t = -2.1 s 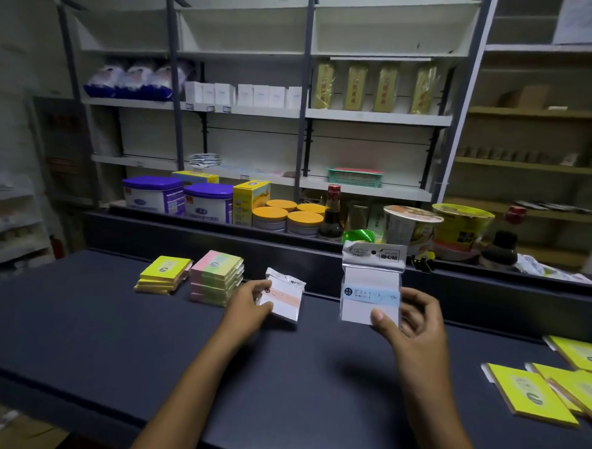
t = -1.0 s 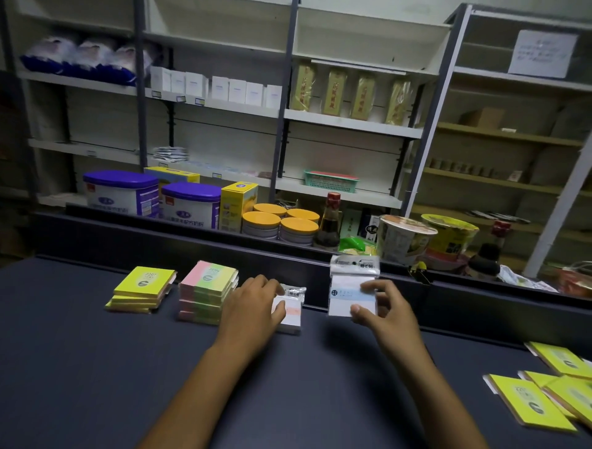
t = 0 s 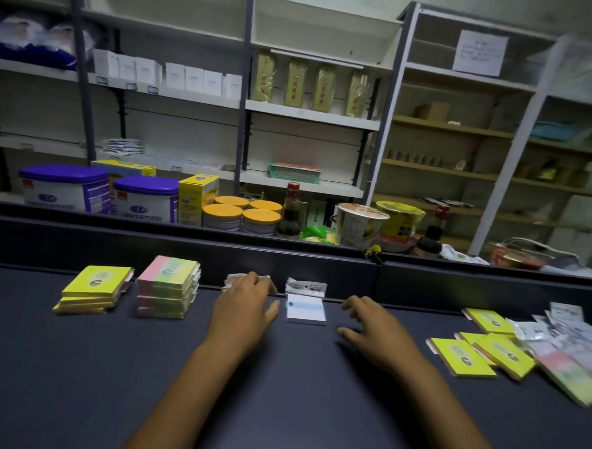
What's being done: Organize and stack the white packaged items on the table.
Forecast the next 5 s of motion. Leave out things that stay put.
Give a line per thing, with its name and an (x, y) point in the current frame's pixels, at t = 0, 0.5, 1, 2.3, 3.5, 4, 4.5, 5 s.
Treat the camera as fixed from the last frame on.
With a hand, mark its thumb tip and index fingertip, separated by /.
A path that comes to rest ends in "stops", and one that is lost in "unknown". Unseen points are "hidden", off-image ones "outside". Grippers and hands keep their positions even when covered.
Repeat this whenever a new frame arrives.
pink, green and yellow sticky note pad: (564, 368) (564, 368) (564, 368) (567, 375) (565, 308) (562, 309) (564, 317) (588, 369)
white note pack with blue stripe: (572, 321) (572, 321) (572, 321) (572, 321) (572, 321) (579, 331) outside outside
left hand: (279, 295)/(275, 285) (506, 380)/(484, 352) outside (578, 369)/(549, 345) (581, 319)/(564, 312) (578, 319)/(562, 312) (580, 329)/(565, 320) outside
right hand: (337, 324)/(341, 306) (578, 427)/(581, 401) outside outside outside outside outside outside

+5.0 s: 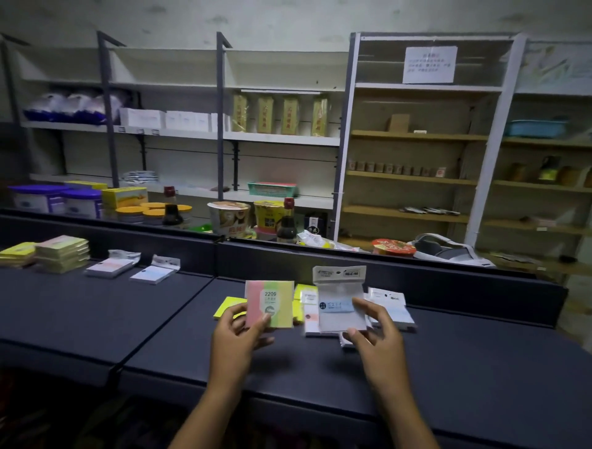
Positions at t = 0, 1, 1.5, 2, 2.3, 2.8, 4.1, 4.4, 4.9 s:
pink, green and yellow sticky note pad: (269, 304) outside outside (3, 238) (43, 230) (66, 236) (70, 242) stops
white note pack with blue stripe: (340, 304) (57, 303) (57, 247) (74, 228) (87, 224) (92, 222) (146, 258) (152, 267) (154, 267)
left hand: (267, 317)/(256, 307) outside outside outside (23, 234)/(16, 227) (50, 235)/(44, 226) (87, 251)/(90, 246) (86, 249)/(89, 245) (89, 257)/(89, 252)
right hand: (348, 332)/(352, 302) (44, 342)/(48, 298) (52, 271)/(52, 240) (65, 247)/(67, 222) (73, 241)/(78, 218) (78, 238)/(83, 217) (135, 268)/(143, 254) (140, 275)/(150, 266) (139, 276)/(150, 266)

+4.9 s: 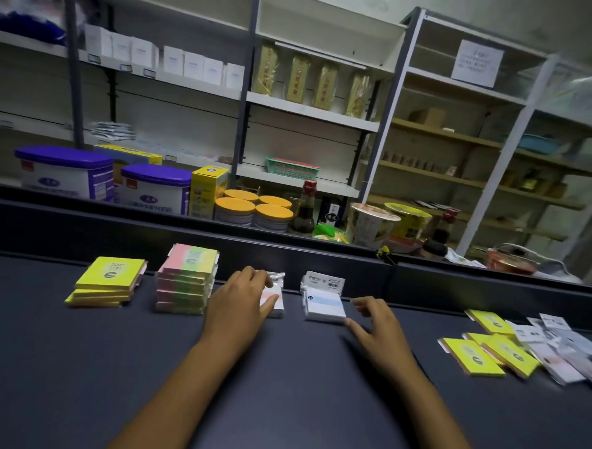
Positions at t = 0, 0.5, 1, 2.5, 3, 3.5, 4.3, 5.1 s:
white note pack with pink stripe: (536, 343) (536, 343) (536, 343) (536, 343) (552, 350) (561, 304) (558, 312) outside
white note pack with blue stripe: (569, 335) (569, 335) (569, 335) (569, 335) (569, 335) (569, 335) outside outside
left hand: (275, 294)/(268, 286) (387, 323)/(379, 310) outside (582, 384)/(535, 336) (584, 380)/(559, 336) (575, 334)/(578, 293) (570, 337)/(569, 296) outside
right hand: (346, 318)/(351, 303) (495, 374)/(499, 360) outside outside outside outside/(590, 324) outside outside

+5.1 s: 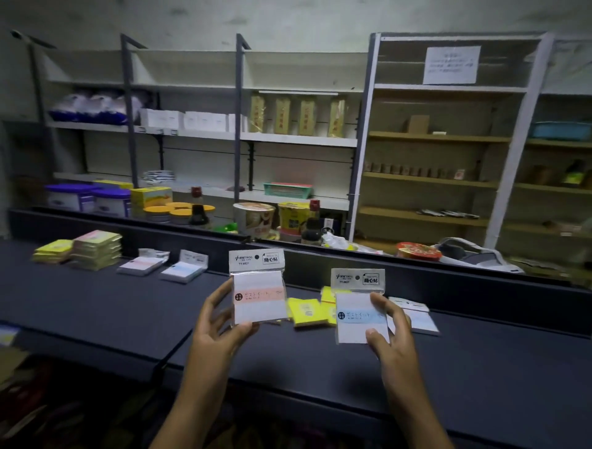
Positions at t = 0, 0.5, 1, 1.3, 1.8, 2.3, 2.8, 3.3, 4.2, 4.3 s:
white note pack with pink stripe: (259, 292) (37, 334) outside (33, 256) (96, 238) (140, 252) (138, 258) stops
white note pack with blue stripe: (361, 313) (209, 326) (142, 288) (155, 260) (168, 239) (171, 220) (177, 232) (186, 238) (182, 265) (182, 265)
left hand: (253, 323)/(236, 282) (15, 382)/outside outside (23, 283)/(8, 251) (84, 258)/(81, 232) (125, 261)/(132, 244) (121, 261)/(127, 257) (131, 249)/(134, 243) stops
right hand: (368, 333)/(368, 297) (206, 352)/(211, 313) (134, 311)/(137, 276) (149, 278)/(153, 249) (162, 252)/(166, 229) (166, 229)/(169, 210) (171, 240)/(173, 221) (176, 247)/(183, 230) (174, 266)/(184, 260) (177, 270)/(189, 259)

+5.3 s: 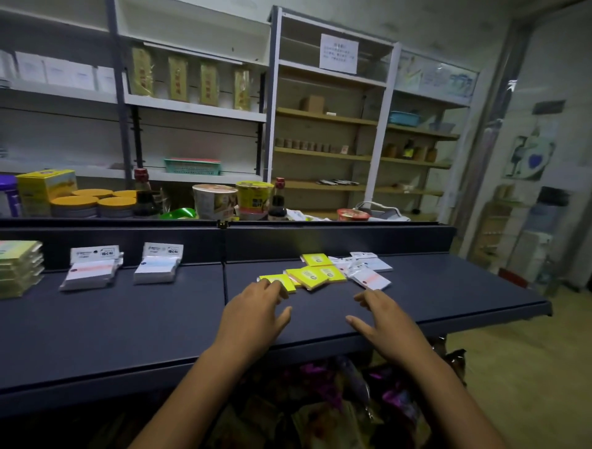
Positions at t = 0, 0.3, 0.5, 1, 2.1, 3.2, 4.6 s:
yellow sticky note pad: (278, 282) (278, 282) (278, 282) (277, 284) (340, 253) (314, 257) outside
white note pack with pink stripe: (368, 277) (368, 277) (368, 277) (368, 277) (368, 277) (360, 260) (153, 261)
left hand: (294, 299)/(289, 287) (287, 291)/(282, 280) (278, 284)/(274, 274) (277, 285)/(260, 268) (337, 259)/(328, 236) (302, 276)/(291, 240) outside
right hand: (346, 314)/(353, 297) (342, 306)/(348, 290) (334, 295)/(340, 281) (317, 276)/(320, 264) (374, 268)/(374, 259) (369, 275)/(371, 262) (169, 282)/(182, 257)

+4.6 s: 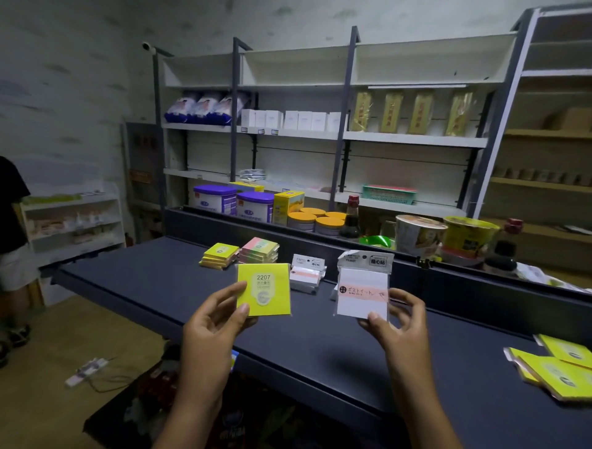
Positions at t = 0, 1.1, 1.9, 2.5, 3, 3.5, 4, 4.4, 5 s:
yellow sticky note pad: (264, 289) (236, 246) (210, 244) (214, 238) (221, 246) (220, 246) (220, 246) hidden hidden
white note pack with pink stripe: (363, 290) (306, 267) (298, 266) (298, 266) (298, 266) (298, 266) (298, 266) (298, 266) hidden
left hand: (246, 305)/(247, 283) (223, 254)/(224, 238) (198, 250)/(199, 236) (206, 238)/(209, 230) (211, 245)/(215, 240) (241, 240)/(244, 236) (341, 317)/(345, 307) (455, 375)/(456, 359) (536, 354)/(532, 343)
right hand: (372, 315)/(389, 294) (310, 273)/(313, 266) (274, 255)/(286, 246) (242, 227)/(255, 218) (245, 224)/(258, 218) (283, 257)/(298, 250) (408, 364)/(445, 353) outside outside

